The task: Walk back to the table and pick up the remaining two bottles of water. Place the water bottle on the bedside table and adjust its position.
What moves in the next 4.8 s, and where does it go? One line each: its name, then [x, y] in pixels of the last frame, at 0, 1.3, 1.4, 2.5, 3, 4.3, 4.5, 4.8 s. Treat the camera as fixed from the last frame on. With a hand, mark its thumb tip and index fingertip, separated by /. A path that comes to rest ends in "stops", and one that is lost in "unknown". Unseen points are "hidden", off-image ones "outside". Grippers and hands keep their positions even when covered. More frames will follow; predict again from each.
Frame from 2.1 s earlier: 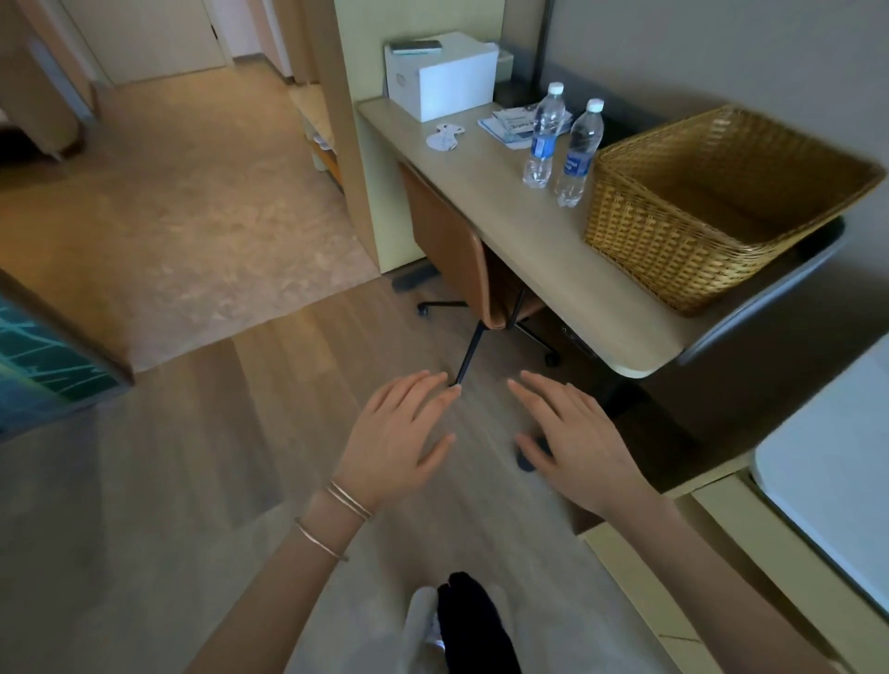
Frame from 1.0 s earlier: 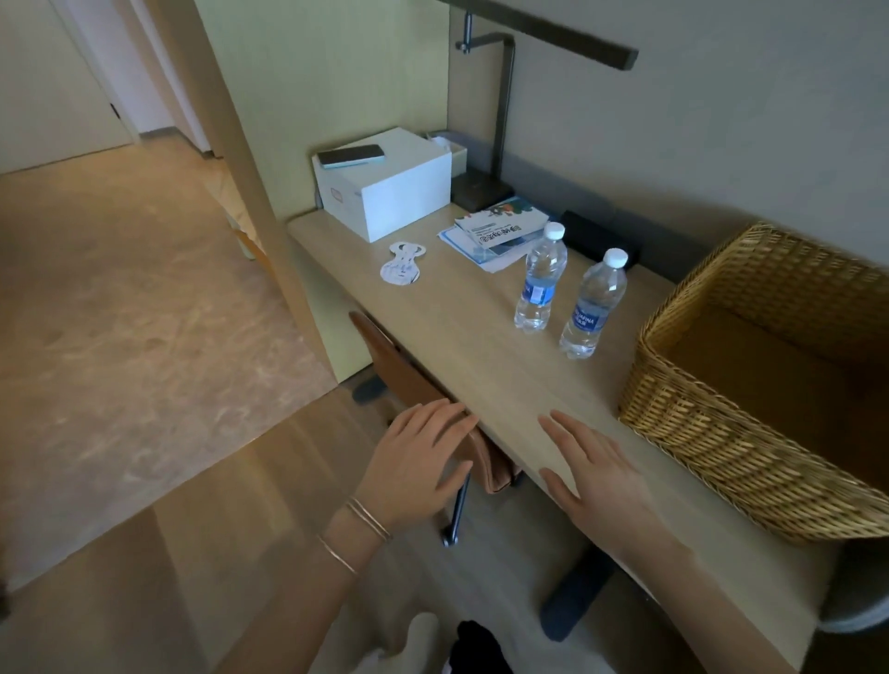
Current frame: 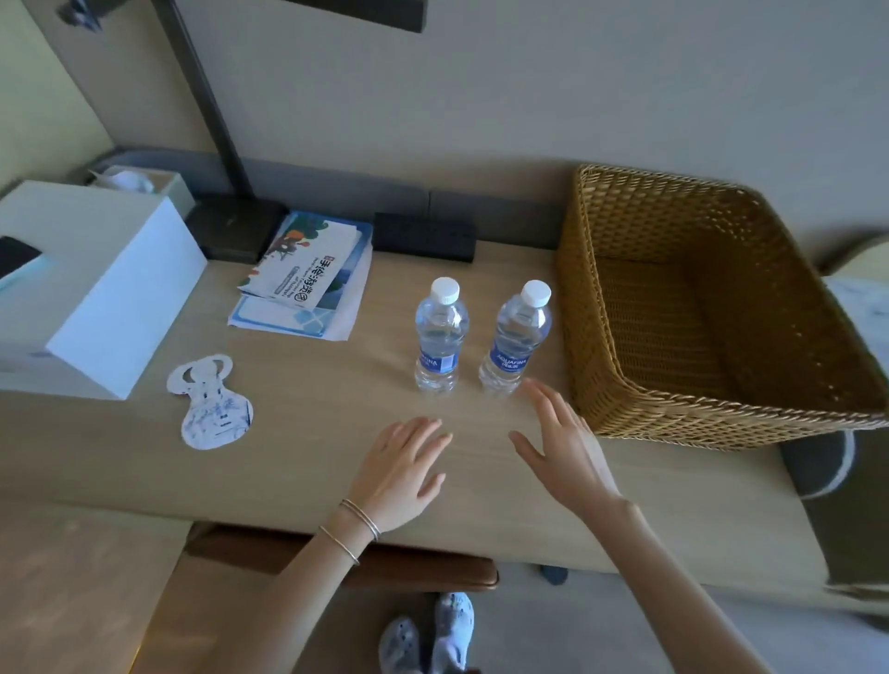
clear water bottle with blue label: [515, 341] [536, 422] [533, 432] [518, 424] [512, 423] [584, 559] outside outside
clear water bottle with blue label: [440, 338] [440, 338] [440, 338] [445, 329] [428, 398] [489, 451] [586, 538] outside
left hand: [439, 474]/[441, 442] [436, 462]/[440, 436] [435, 462]/[439, 436] [460, 357]/[423, 335] [420, 443]/[404, 399] [479, 495]/[489, 436] [553, 581]/[581, 511] outside
right hand: [513, 432]/[526, 382] [520, 448]/[551, 414] [523, 457]/[550, 426] [507, 430]/[524, 390] [500, 440]/[519, 392] [560, 548]/[623, 541] outside outside

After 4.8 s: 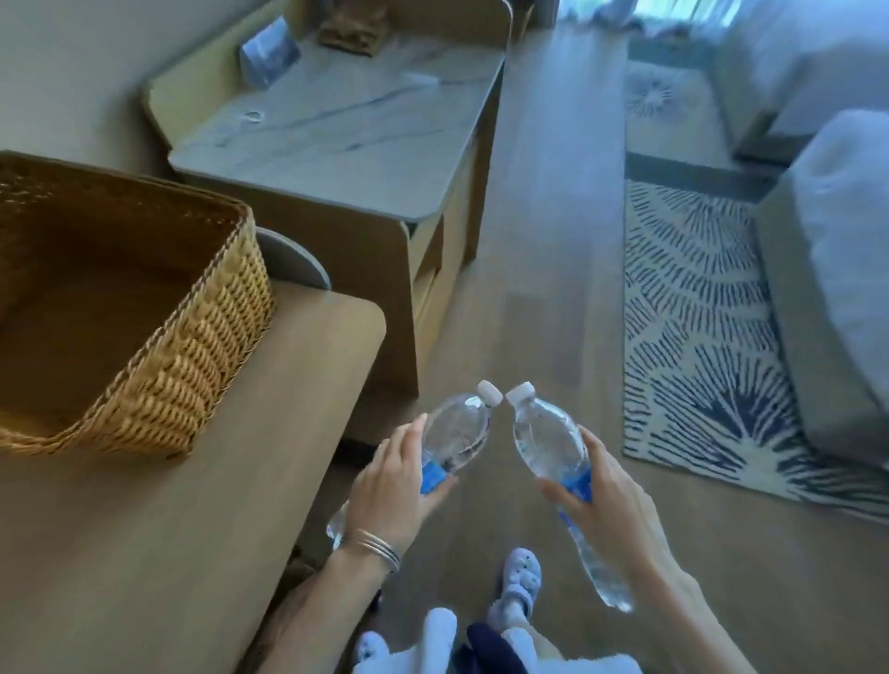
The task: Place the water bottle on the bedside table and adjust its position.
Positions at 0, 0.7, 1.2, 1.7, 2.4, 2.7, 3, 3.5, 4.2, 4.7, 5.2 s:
clear water bottle with blue label: [565, 472] [767, 349] [758, 197] [755, 165] [789, 82] [775, 58] [773, 34] [789, 25] outside outside outside
clear water bottle with blue label: [439, 452] [657, 309] [659, 169] [676, 140] [724, 69] [721, 42] [720, 24] [748, 9] outside outside outside
left hand: [457, 498]/[425, 429] [666, 325]/[632, 277] [656, 188]/[640, 153] [673, 157]/[659, 132] [721, 82]/[710, 62] [718, 54]/[708, 37] [715, 38]/[707, 23] [746, 19]/[739, 6] outside outside outside
right hand: [540, 477]/[571, 422] [745, 340]/[784, 316] [737, 188]/[783, 172] [739, 155]/[775, 150] [778, 69]/[799, 77] [762, 49]/[789, 51] [762, 24]/[786, 30] [780, 14]/[802, 21] outside outside outside

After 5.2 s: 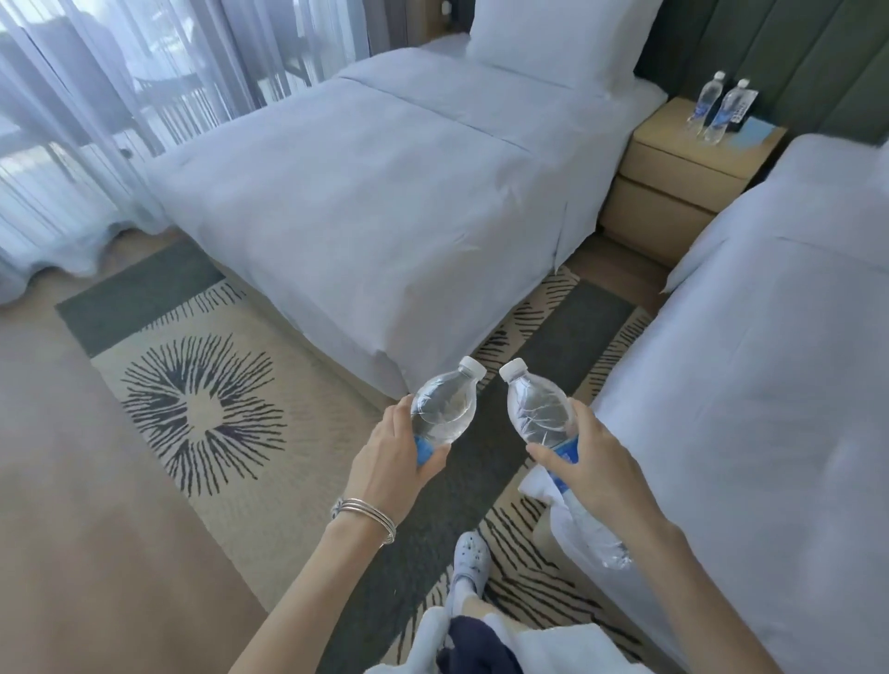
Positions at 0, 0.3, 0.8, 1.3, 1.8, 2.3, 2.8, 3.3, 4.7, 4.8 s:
clear water bottle with blue label: [556, 445] [578, 296] [596, 189] [623, 109] [692, 62] [728, 44] [754, 14] [762, 43] [747, 128] [747, 128]
clear water bottle with blue label: [438, 420] [477, 296] [527, 201] [571, 126] [639, 82] [672, 65] [710, 37] [729, 60] [721, 119] [721, 120]
left hand: [448, 438]/[414, 391] [485, 309]/[459, 272] [532, 209]/[519, 182] [574, 132]/[567, 112] [644, 83]/[637, 67] [677, 65]/[669, 51] [712, 42]/[708, 29] [733, 64]/[728, 53] [721, 130]/[717, 112] [719, 135]/[716, 122]
right hand: [531, 442]/[562, 394] [552, 310]/[583, 277] [578, 210]/[609, 194] [608, 132]/[638, 127] [674, 86]/[699, 79] [712, 66]/[734, 61] [738, 37]/[760, 32] [747, 62]/[768, 59] [730, 146]/[760, 135] [727, 149]/[757, 139]

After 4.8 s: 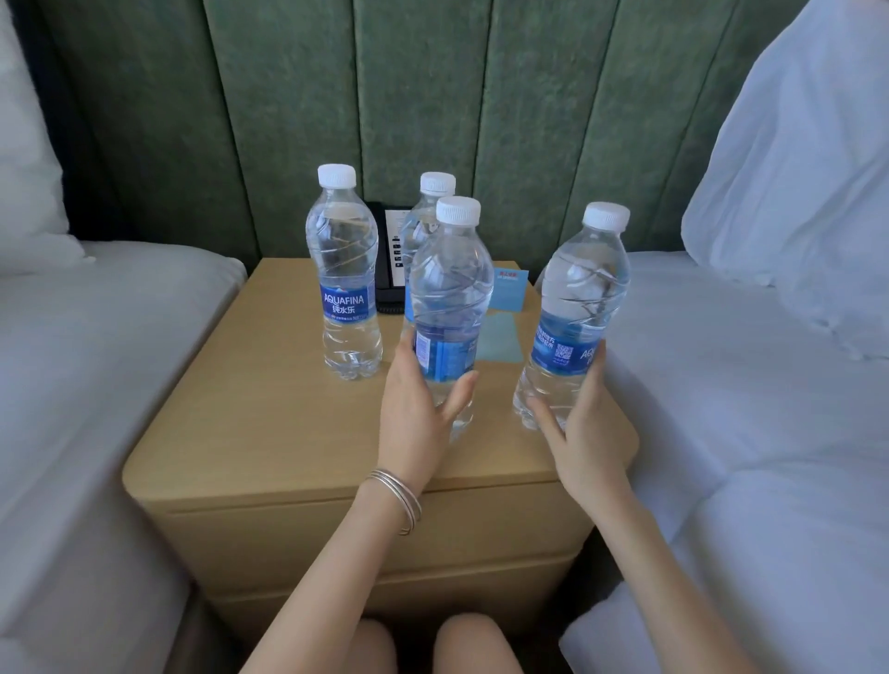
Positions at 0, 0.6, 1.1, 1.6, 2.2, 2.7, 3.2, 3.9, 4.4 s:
clear water bottle with blue label: [449, 314] [399, 329] [331, 334] [316, 324] [290, 321] [251, 287] [269, 238] [271, 212] [269, 201]
left hand: [477, 367]/[432, 323] [430, 409]/[390, 378] [356, 428]/[345, 381] [336, 420]/[306, 392] [328, 403]/[287, 360] [299, 366]/[252, 329] [304, 308]/[271, 277] [298, 278]/[276, 258] [298, 254]/[269, 241]
right hand: [524, 393]/[591, 335] [525, 478]/[526, 458] [377, 436]/[381, 365] [370, 439]/[371, 369] [348, 452]/[350, 384] [307, 440]/[310, 392] [277, 416]/[267, 363] [273, 370]/[284, 372] [273, 367]/[280, 362]

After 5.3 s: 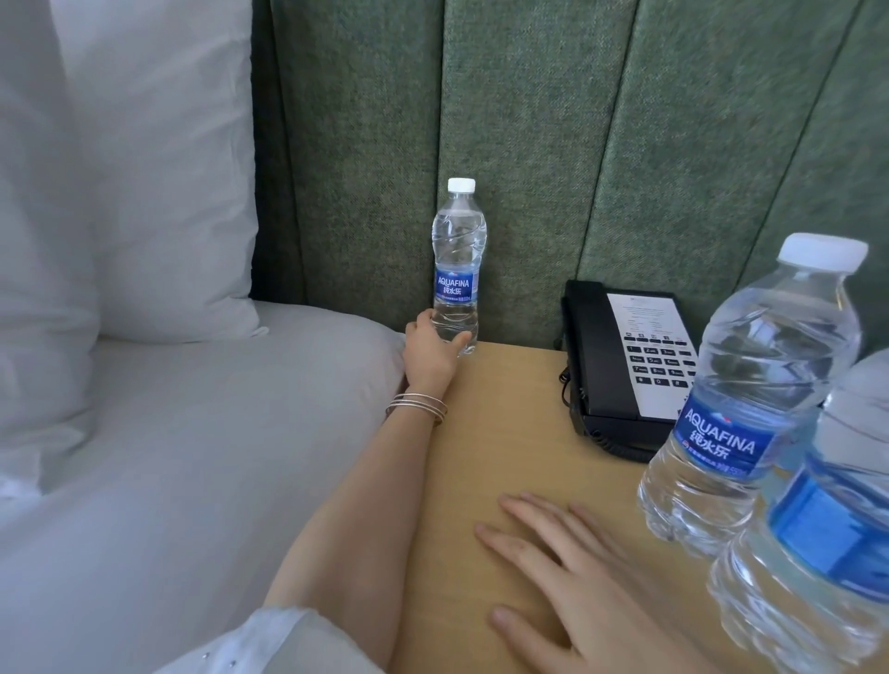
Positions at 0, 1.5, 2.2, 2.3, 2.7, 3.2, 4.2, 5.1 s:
clear water bottle with blue label: [747, 400] [793, 405] [576, 401] [565, 396] [557, 342] [510, 285] [514, 273] [515, 277]
left hand: [468, 332]/[434, 311] [725, 537]/[687, 456] [567, 514]/[501, 434] [562, 508]/[493, 432] [555, 441]/[495, 402] [517, 358]/[473, 336] [517, 345]/[480, 335] outside
right hand: [493, 580]/[478, 535] outside/[727, 638] outside/[678, 665] outside/[631, 643] outside/[577, 556] [550, 582]/[527, 522] [550, 574]/[539, 549] outside

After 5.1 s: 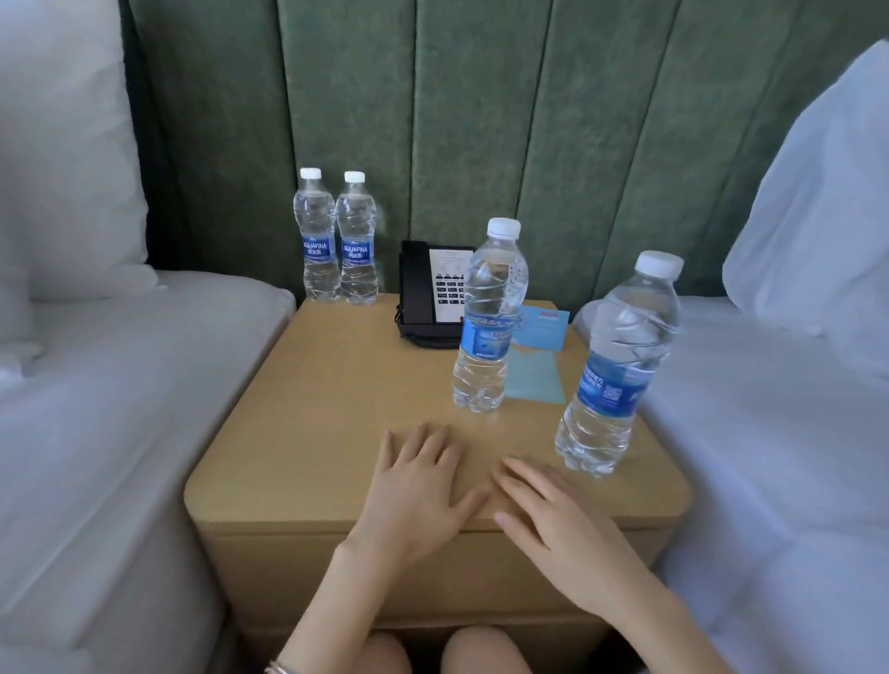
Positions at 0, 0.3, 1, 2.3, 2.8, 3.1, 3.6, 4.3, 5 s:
clear water bottle with blue label: [621, 367] [621, 367] [609, 376] [603, 311] [559, 230] [562, 217] [526, 245] [514, 249] [498, 247]
left hand: [489, 489]/[467, 433] [543, 498]/[535, 448] [572, 489]/[554, 415] [585, 468]/[566, 414] [587, 468]/[577, 411] [623, 443]/[612, 393] [625, 434]/[610, 401] [603, 433]/[603, 412] [611, 445]/[603, 410]
right hand: [495, 508]/[484, 464] [581, 503]/[560, 484] [630, 442]/[646, 383] [596, 290]/[612, 240] [554, 209]/[570, 177] [560, 195]/[573, 163] [522, 229]/[531, 203] [511, 254]/[525, 206] [498, 253]/[512, 208]

